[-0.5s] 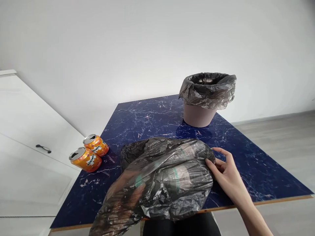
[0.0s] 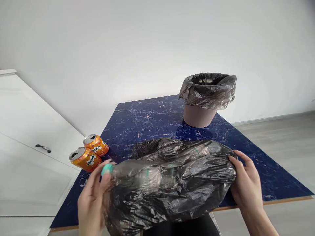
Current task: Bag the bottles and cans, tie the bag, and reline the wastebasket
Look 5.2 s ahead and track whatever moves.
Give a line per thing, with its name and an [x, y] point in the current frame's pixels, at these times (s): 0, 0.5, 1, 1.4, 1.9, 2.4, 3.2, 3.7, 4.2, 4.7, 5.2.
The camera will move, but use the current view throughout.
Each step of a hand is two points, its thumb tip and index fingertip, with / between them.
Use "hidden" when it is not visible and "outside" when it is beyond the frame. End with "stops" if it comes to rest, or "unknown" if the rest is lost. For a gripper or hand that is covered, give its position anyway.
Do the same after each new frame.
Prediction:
clear bottle with teal cap: [145, 176] [92, 145] [108, 135] [108, 134] stops
clear bottle with teal cap: hidden hidden hidden hidden hidden hidden hidden hidden [101, 169] [100, 153] [99, 149]
black plastic bag: [170, 184] [174, 185] [175, 185] [178, 185] [178, 186] [180, 185] [182, 182] [183, 186] [184, 190] [188, 190] [189, 190]
left hand: [109, 171]/[106, 162] [76, 141]/[66, 127] [100, 122]/[97, 115] [99, 120]/[96, 113] [115, 149]/[115, 151] [151, 179]/[159, 183] unknown
right hand: [228, 154]/[233, 150] [232, 155]/[237, 152] [230, 155]/[234, 152] [229, 155]/[234, 152] [230, 155]/[234, 153] [229, 155]/[233, 152] [230, 154]/[233, 153] [230, 155]/[234, 152] [236, 159]/[237, 154] stops

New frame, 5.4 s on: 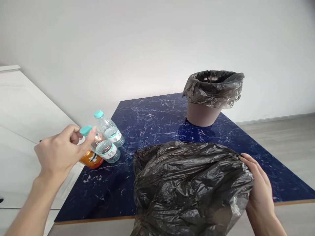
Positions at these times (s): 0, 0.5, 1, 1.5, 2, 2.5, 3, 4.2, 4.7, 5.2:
black plastic bag: [191, 189] [190, 189] [191, 189] [185, 183] [187, 180] [182, 184] [179, 186] [186, 192] [180, 179] [177, 172]
right hand: [240, 159]/[239, 155] [236, 158]/[241, 155] [237, 158]/[241, 155] [238, 159]/[241, 155] [261, 164]/[277, 161] [195, 186]/[193, 162] [187, 202]/[189, 165] [231, 208]/[206, 182] [246, 190]/[231, 184] [224, 166]/[223, 164]

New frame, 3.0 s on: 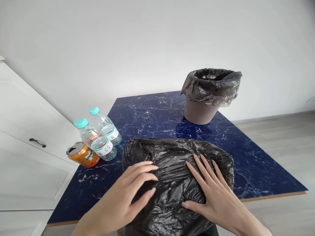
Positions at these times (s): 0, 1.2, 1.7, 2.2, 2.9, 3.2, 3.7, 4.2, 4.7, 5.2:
black plastic bag: [177, 184] [184, 189] [177, 176] [176, 170] [174, 170] [173, 170] [172, 168] [165, 175] [165, 183] [196, 176]
left hand: [151, 192]/[158, 182] [137, 213]/[161, 208] [122, 179]/[126, 186] [127, 163]/[121, 161] [168, 176]/[174, 160] [158, 180]/[161, 156] [153, 185]/[159, 161] [140, 197]/[136, 170] [108, 198]/[127, 185] unknown
right hand: [185, 199]/[187, 162] [227, 203]/[203, 179] [241, 185]/[227, 180] [221, 163]/[219, 161] [181, 170]/[178, 152] [184, 170]/[181, 151] [186, 165]/[183, 148] [154, 214]/[148, 181] [166, 218]/[150, 209] [207, 190]/[199, 172]

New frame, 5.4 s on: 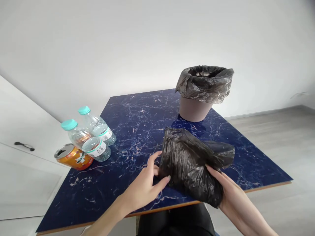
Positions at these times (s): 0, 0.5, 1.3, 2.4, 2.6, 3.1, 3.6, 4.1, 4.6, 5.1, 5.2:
black plastic bag: [194, 164] [197, 163] [205, 151] [231, 141] stops
left hand: [167, 176]/[161, 151] [167, 169]/[161, 150] [156, 166]/[154, 155] [161, 133]/[158, 124] [158, 129]/[155, 123] [157, 128]/[156, 123] [159, 133]/[159, 122] stops
right hand: [208, 167]/[200, 162] [195, 179]/[208, 149] [189, 156]/[190, 142] [169, 140]/[164, 131] [159, 131]/[157, 127] [160, 129]/[156, 124] stops

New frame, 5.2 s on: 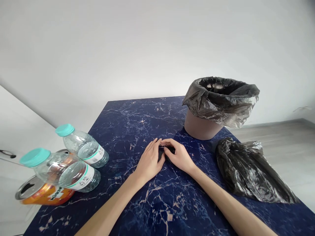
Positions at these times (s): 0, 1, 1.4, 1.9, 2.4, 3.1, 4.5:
right hand: [166, 148]/[161, 143] [166, 148]/[161, 143] [166, 148]/[161, 143] [166, 148]/[161, 143] [166, 148]/[161, 143] [168, 146]/[164, 142] [231, 127]/[225, 127]

